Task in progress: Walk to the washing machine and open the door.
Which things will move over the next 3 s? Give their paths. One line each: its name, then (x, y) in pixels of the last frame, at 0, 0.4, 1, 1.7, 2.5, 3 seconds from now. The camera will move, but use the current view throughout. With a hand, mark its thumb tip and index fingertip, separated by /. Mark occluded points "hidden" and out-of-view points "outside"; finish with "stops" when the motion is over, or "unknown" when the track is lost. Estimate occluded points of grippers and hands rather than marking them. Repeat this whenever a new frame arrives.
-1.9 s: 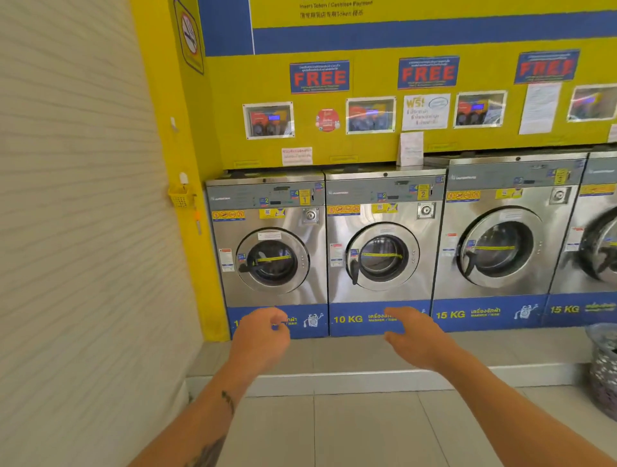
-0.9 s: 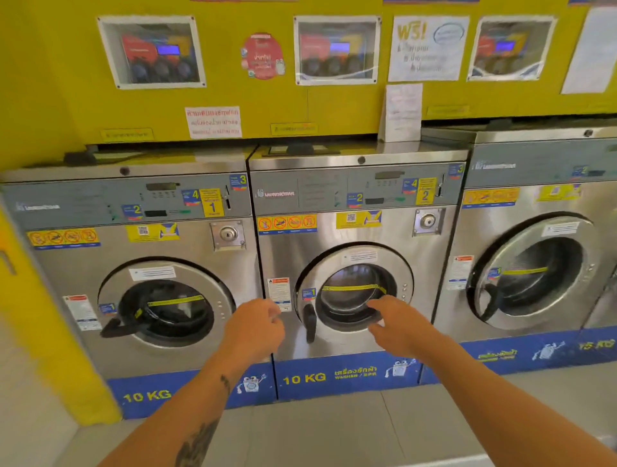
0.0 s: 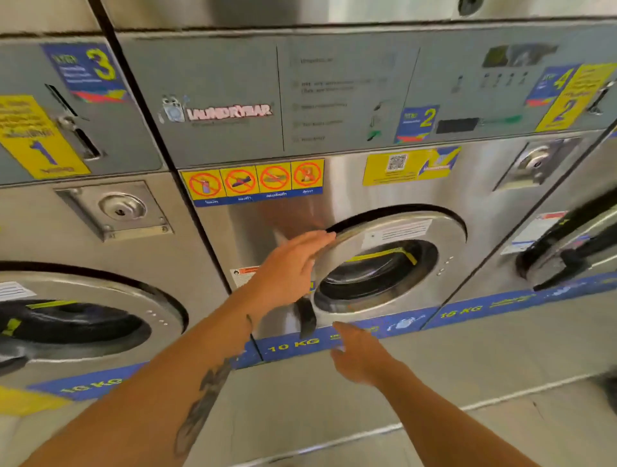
round steel and glass washing machine door: (384, 265) (384, 262) (410, 315) (515, 343) (538, 301) (561, 320)
left hand: (308, 257)/(331, 232) (308, 254)/(338, 244) (393, 356)/(422, 334) (588, 396)/outside outside outside
right hand: (334, 347)/(336, 320) (305, 335)/(309, 326) (403, 458)/(401, 421) outside outside outside

